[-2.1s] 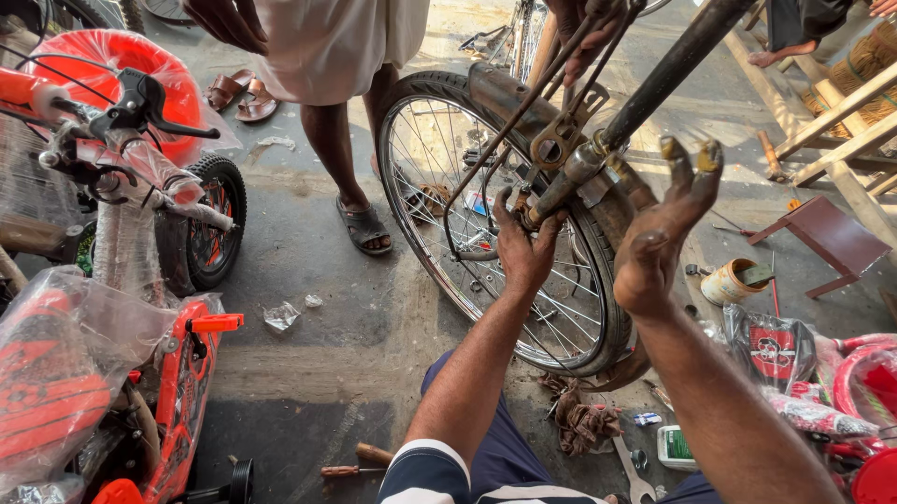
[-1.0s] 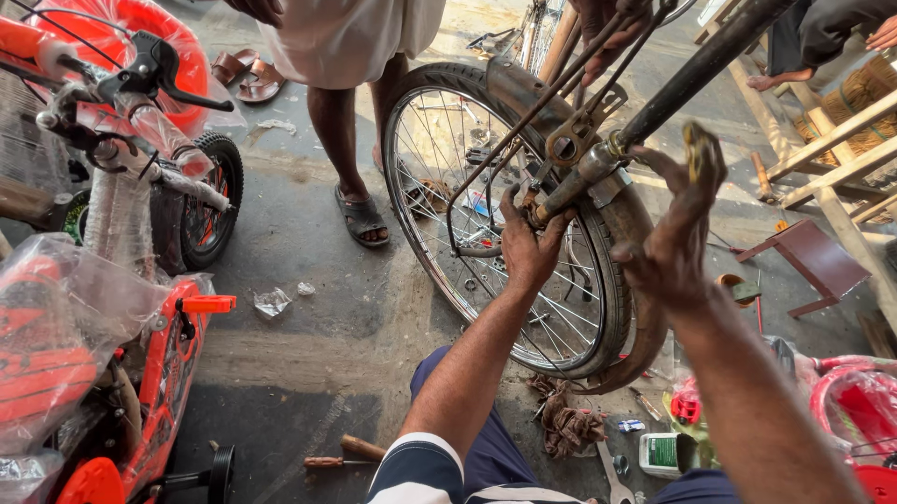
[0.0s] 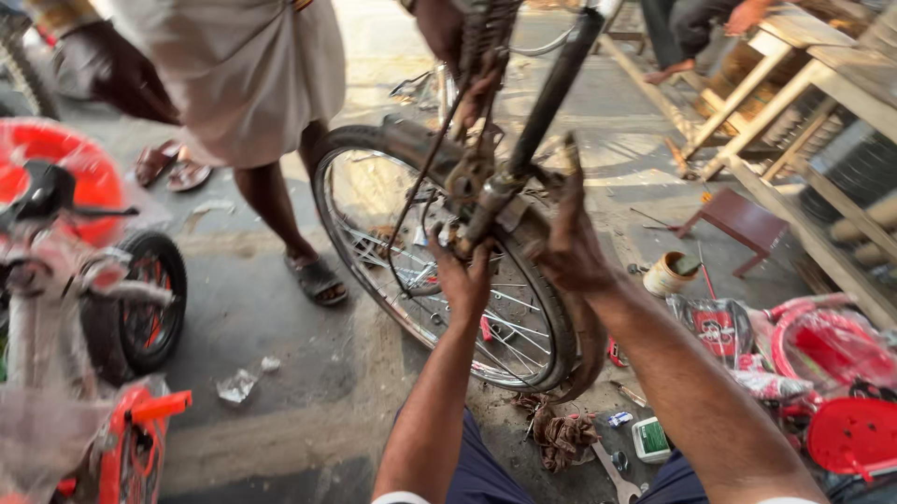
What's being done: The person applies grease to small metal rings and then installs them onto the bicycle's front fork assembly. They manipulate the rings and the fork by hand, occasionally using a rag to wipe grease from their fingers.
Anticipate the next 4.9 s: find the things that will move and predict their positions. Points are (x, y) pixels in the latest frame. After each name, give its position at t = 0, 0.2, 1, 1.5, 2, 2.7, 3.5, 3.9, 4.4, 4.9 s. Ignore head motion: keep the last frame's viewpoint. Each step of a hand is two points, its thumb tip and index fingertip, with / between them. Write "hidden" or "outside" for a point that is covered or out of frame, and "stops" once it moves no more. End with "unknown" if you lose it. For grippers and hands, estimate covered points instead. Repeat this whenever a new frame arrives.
right hand: (534, 251)/(580, 149) (519, 262)/(558, 169) (538, 281)/(574, 182) (651, 189)/(622, 132) (574, 216)/(596, 131) (561, 236)/(607, 139) (498, 281)/(467, 195) (486, 292)/(444, 209) (490, 292)/(486, 182) (489, 265)/(465, 170)

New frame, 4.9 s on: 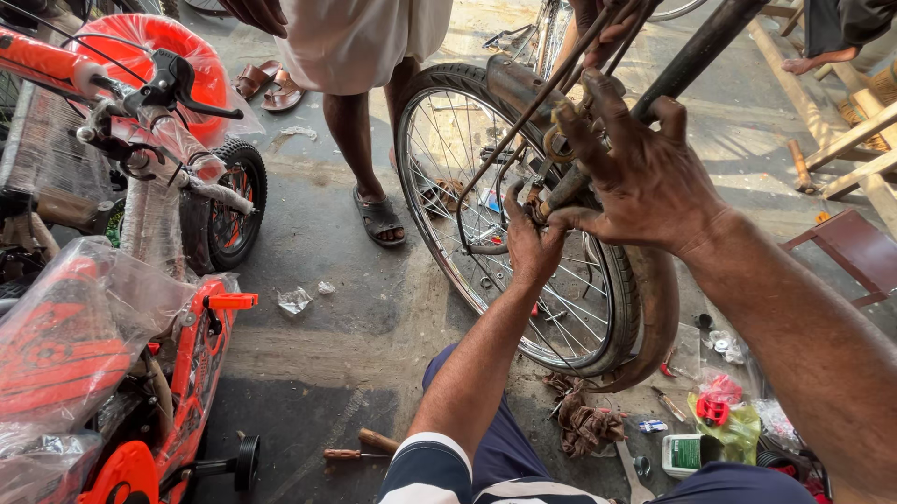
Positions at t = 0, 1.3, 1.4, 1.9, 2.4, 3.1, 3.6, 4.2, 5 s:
bicycle front fork and wheel assembly: (530, 189) (542, 191) (545, 182) (548, 161) (550, 98) (536, 93) (554, 121) (550, 132) (563, 110)
left hand: (568, 207)/(513, 180) (561, 203)/(511, 176) (556, 200)/(506, 172) (533, 180)/(507, 157) (534, 68)/(524, 78) (538, 100)/(519, 65) (564, 105)/(528, 86) (553, 123)/(527, 78) (570, 103)/(535, 73)
right hand: (564, 229)/(570, 116) (652, 236)/(796, 150) (651, 232)/(781, 154) (615, 227)/(738, 130) (635, 199)/(707, 88) (617, 130)/(615, 87) (807, 120)/(847, 23) outside/(756, 55) outside/(791, 49)

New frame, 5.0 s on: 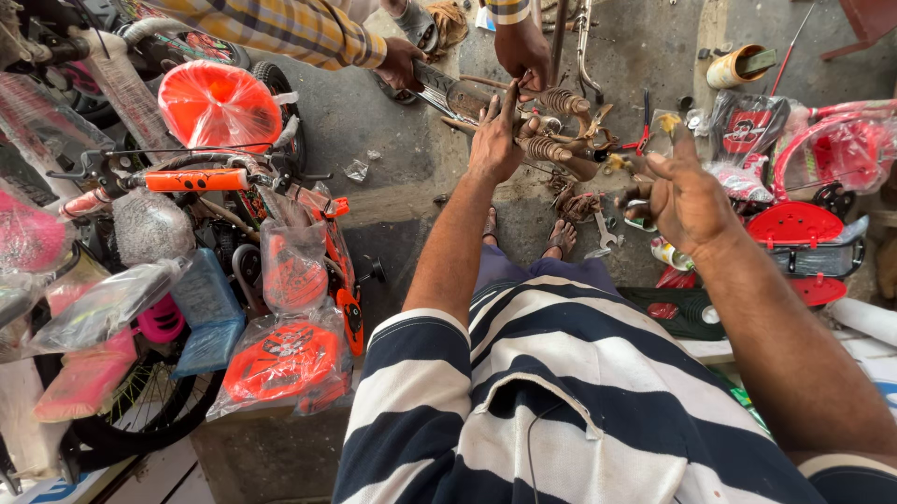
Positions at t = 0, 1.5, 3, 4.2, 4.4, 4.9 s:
left hand: (537, 120)/(510, 79) (531, 122)/(506, 80) (525, 118)/(496, 77) (507, 143)/(497, 84) (518, 131)/(492, 88) (516, 121)/(489, 65)
right hand: (658, 156)/(678, 122) (709, 133)/(639, 153) (623, 172)/(680, 113) (627, 148)/(630, 91) (650, 152)/(618, 104) (666, 166)/(629, 120)

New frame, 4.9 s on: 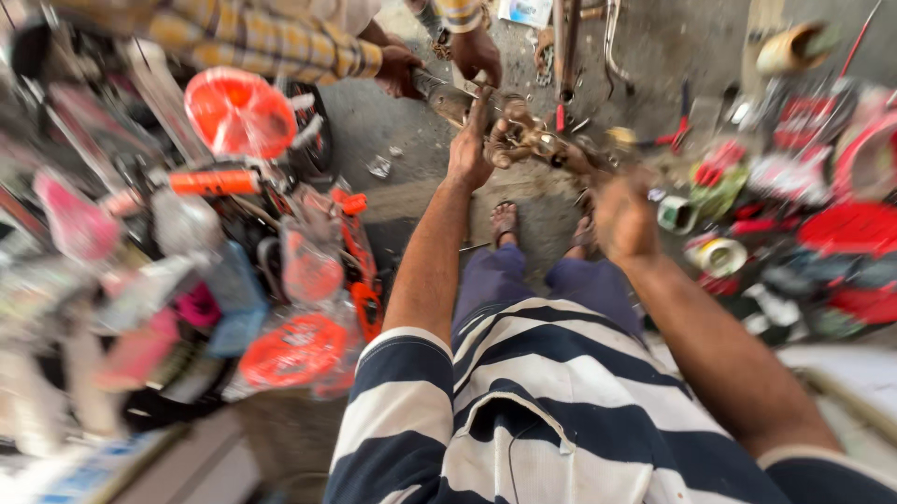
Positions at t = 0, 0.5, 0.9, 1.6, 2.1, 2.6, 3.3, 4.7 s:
bicycle front fork and wheel assembly: (516, 133) (541, 123) (540, 123) (528, 139) (516, 133) (514, 124) (521, 116) (524, 118)
left hand: (511, 136)/(483, 84) (498, 134)/(489, 123) (498, 124)/(486, 120) (515, 142)/(491, 89) (524, 126)/(497, 96) (532, 108)/(499, 80) (539, 103)/(504, 73) (533, 109)/(501, 76)
right hand: (647, 176)/(614, 133) (570, 211)/(575, 159) (575, 210)/(623, 141) (556, 244)/(578, 190) (592, 206)/(578, 171) (585, 192)/(586, 174) (628, 177)/(575, 147) (595, 157)/(579, 148)

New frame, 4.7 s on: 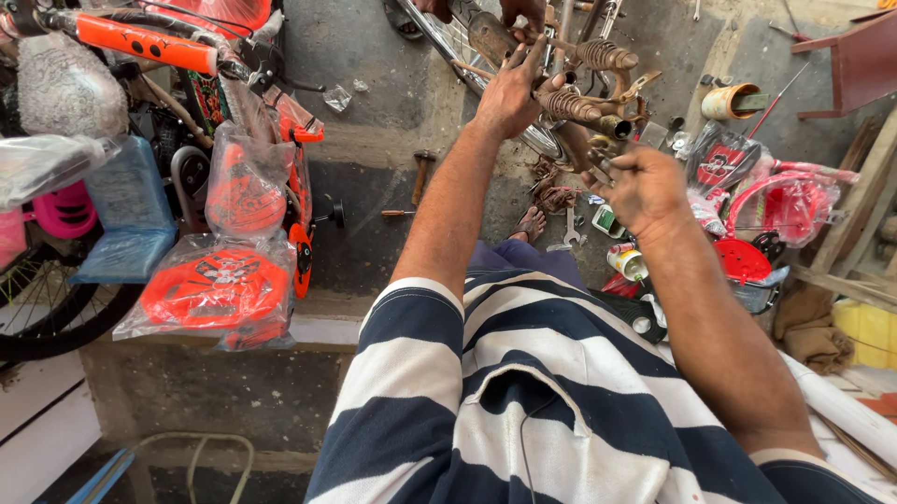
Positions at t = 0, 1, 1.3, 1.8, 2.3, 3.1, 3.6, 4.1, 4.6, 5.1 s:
right hand: (621, 161)/(608, 147) (626, 168)/(612, 163) (665, 161)/(614, 149) (657, 157)/(622, 152) (594, 174)/(611, 138) (609, 201)/(618, 156) (598, 206)/(605, 171) (563, 191)/(641, 159) (567, 209)/(609, 164) (587, 213)/(678, 172)

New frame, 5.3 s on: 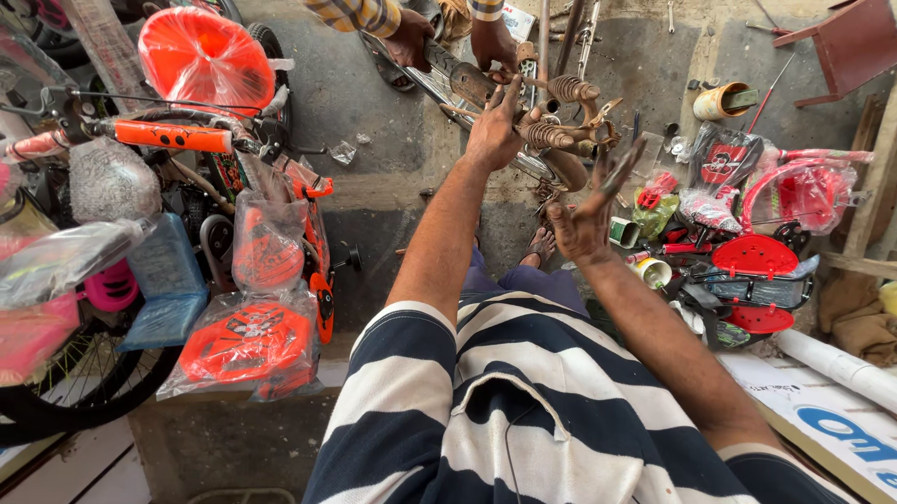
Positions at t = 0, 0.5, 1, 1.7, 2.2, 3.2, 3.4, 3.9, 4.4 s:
bicycle front fork and wheel assembly: (527, 116) (525, 117) (523, 118) (520, 117) (518, 117) (522, 121) (518, 124) (529, 137) (505, 138)
left hand: (538, 115)/(514, 73) (535, 113)/(511, 73) (534, 113)/(508, 73) (531, 112)/(505, 72) (528, 112)/(502, 74) (502, 131)/(508, 73) (504, 129)/(505, 73) (522, 131)/(513, 93) (449, 137)/(432, 111)
right hand: (555, 213)/(633, 155) (521, 226)/(554, 174) (719, 165)/(684, 134) (648, 216)/(662, 155) (605, 220)/(657, 156) (548, 201)/(597, 148) (547, 217)/(594, 162) (605, 280)/(644, 242) (641, 327)/(669, 304)

